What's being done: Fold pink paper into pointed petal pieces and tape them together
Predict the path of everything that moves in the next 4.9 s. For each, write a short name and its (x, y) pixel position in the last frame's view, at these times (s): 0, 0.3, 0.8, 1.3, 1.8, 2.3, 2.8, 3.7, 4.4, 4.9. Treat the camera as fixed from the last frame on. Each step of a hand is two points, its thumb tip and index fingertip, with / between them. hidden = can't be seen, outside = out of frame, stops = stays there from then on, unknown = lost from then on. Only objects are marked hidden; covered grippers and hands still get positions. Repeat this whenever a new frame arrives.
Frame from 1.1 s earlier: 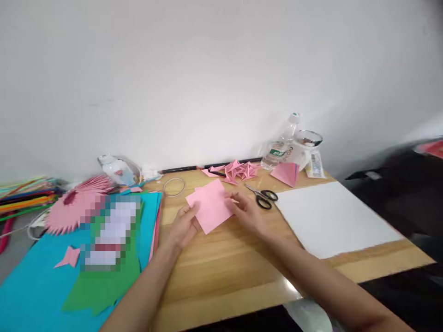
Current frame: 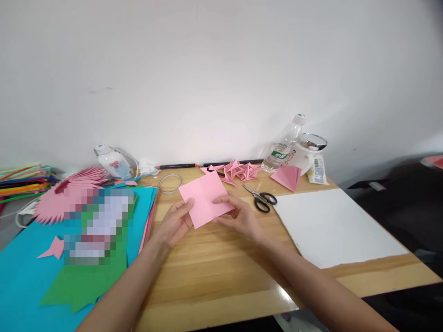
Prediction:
left hand: (196, 199)/(204, 195) (198, 201)/(205, 196) (197, 203)/(177, 181) (207, 217)/(211, 203) (208, 218)/(210, 211) (205, 212)/(205, 210) (207, 210)/(189, 186) (209, 212)/(207, 206) (209, 211)/(208, 208) (207, 209)/(206, 204)
right hand: (214, 221)/(213, 204) (212, 220)/(212, 207) (221, 207)/(218, 204) (219, 209)/(217, 206) (218, 213)/(218, 209) (216, 217)/(217, 209) (217, 210)/(228, 202) (211, 213)/(215, 209) (211, 213)/(215, 209) (211, 216)/(216, 204)

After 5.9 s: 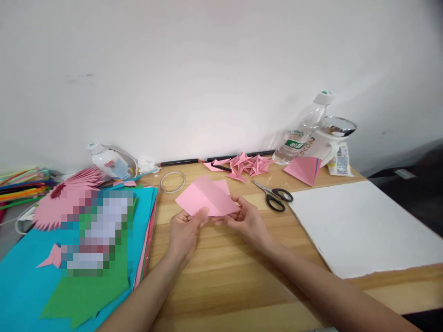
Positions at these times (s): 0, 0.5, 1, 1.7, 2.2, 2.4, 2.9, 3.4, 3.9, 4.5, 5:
pink square paper sheet: (207, 198) (215, 199) (215, 199) (211, 197) (209, 200) (217, 201) (220, 199) (219, 202) (219, 203) stops
left hand: (211, 210)/(208, 205) (221, 220)/(213, 207) (212, 213)/(202, 197) (211, 210)/(216, 220) (206, 207)/(209, 204) (210, 211)/(211, 202) (218, 216)/(219, 205) (215, 212)/(221, 211) (218, 216)/(223, 218) (224, 228)/(227, 220) (224, 230)/(227, 221)
right hand: (219, 218)/(224, 202) (219, 217)/(224, 207) (220, 219)/(221, 208) (218, 219)/(220, 203) (223, 217)/(215, 214) (220, 223)/(217, 223) (222, 213)/(228, 215) (222, 215)/(231, 204) stops

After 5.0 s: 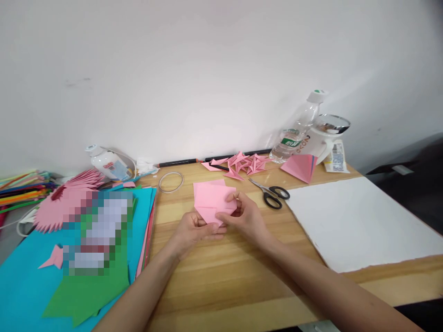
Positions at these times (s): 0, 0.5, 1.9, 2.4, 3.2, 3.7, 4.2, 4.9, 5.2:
pink square paper sheet: (215, 204) (215, 203) (204, 197) (204, 197) (213, 204) (212, 208) (213, 208) (212, 206) (210, 205)
left hand: (222, 227)/(224, 219) (219, 220)/(223, 219) (211, 212)/(214, 208) (211, 213)/(215, 210) (217, 216)/(220, 216) (218, 217)/(220, 214) (219, 217)/(219, 214) (215, 215)/(215, 214) (213, 214)/(212, 212)

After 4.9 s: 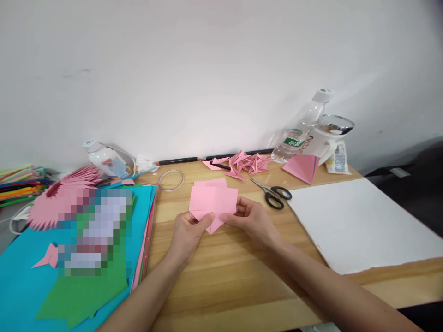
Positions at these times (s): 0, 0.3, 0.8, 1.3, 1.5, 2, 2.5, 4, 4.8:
pink square paper sheet: (213, 206) (212, 205) (208, 203) (210, 205) (208, 203) (207, 202) (210, 204) (216, 193) (224, 199)
left hand: (216, 215)/(216, 213) (215, 214)/(213, 212) (212, 211)/(210, 210) (214, 212)/(213, 213) (215, 212)/(213, 214) (215, 212)/(212, 221) (215, 212)/(213, 212) (217, 214)/(214, 217) (222, 222)/(218, 226)
right hand: (223, 219)/(223, 207) (224, 219)/(224, 212) (222, 219)/(218, 206) (217, 218)/(222, 224) (214, 221)/(217, 229) (211, 228)/(213, 234) (213, 230)/(212, 222) (230, 206)/(233, 197) (221, 216)/(224, 217)

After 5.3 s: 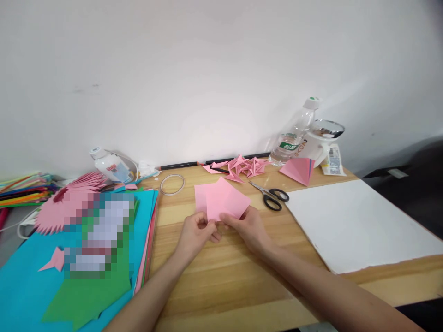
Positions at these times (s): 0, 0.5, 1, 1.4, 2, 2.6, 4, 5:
pink square paper sheet: (226, 200) (228, 197) (213, 200) (207, 206) (216, 207) stops
left hand: (219, 222)/(214, 227) (224, 220)/(220, 221) (203, 205)/(202, 208) (200, 203)/(197, 198) (212, 212)/(211, 200) (213, 212)/(214, 205) (219, 217)/(215, 214) (216, 215)/(212, 210)
right hand: (222, 216)/(226, 217) (224, 211)/(225, 211) (232, 205)/(234, 203) (220, 225)/(212, 216) (218, 220)/(221, 220) (217, 220)/(223, 222) (220, 220)/(225, 218) (211, 230)/(215, 213)

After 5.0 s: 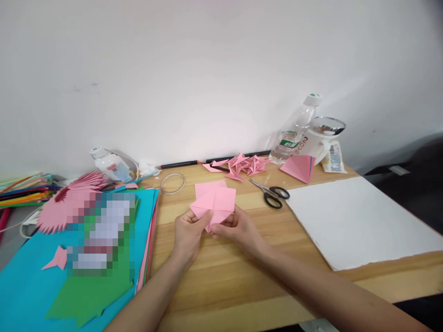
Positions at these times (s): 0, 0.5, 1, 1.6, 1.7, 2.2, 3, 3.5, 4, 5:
right hand: (212, 228)/(215, 212) (211, 230)/(214, 217) (210, 231)/(215, 219) (213, 226)/(214, 215) (212, 228)/(215, 217) (219, 219)/(223, 216) (220, 216)/(224, 218) (221, 219)/(224, 221) (220, 225)/(219, 216) (225, 215)/(226, 210)

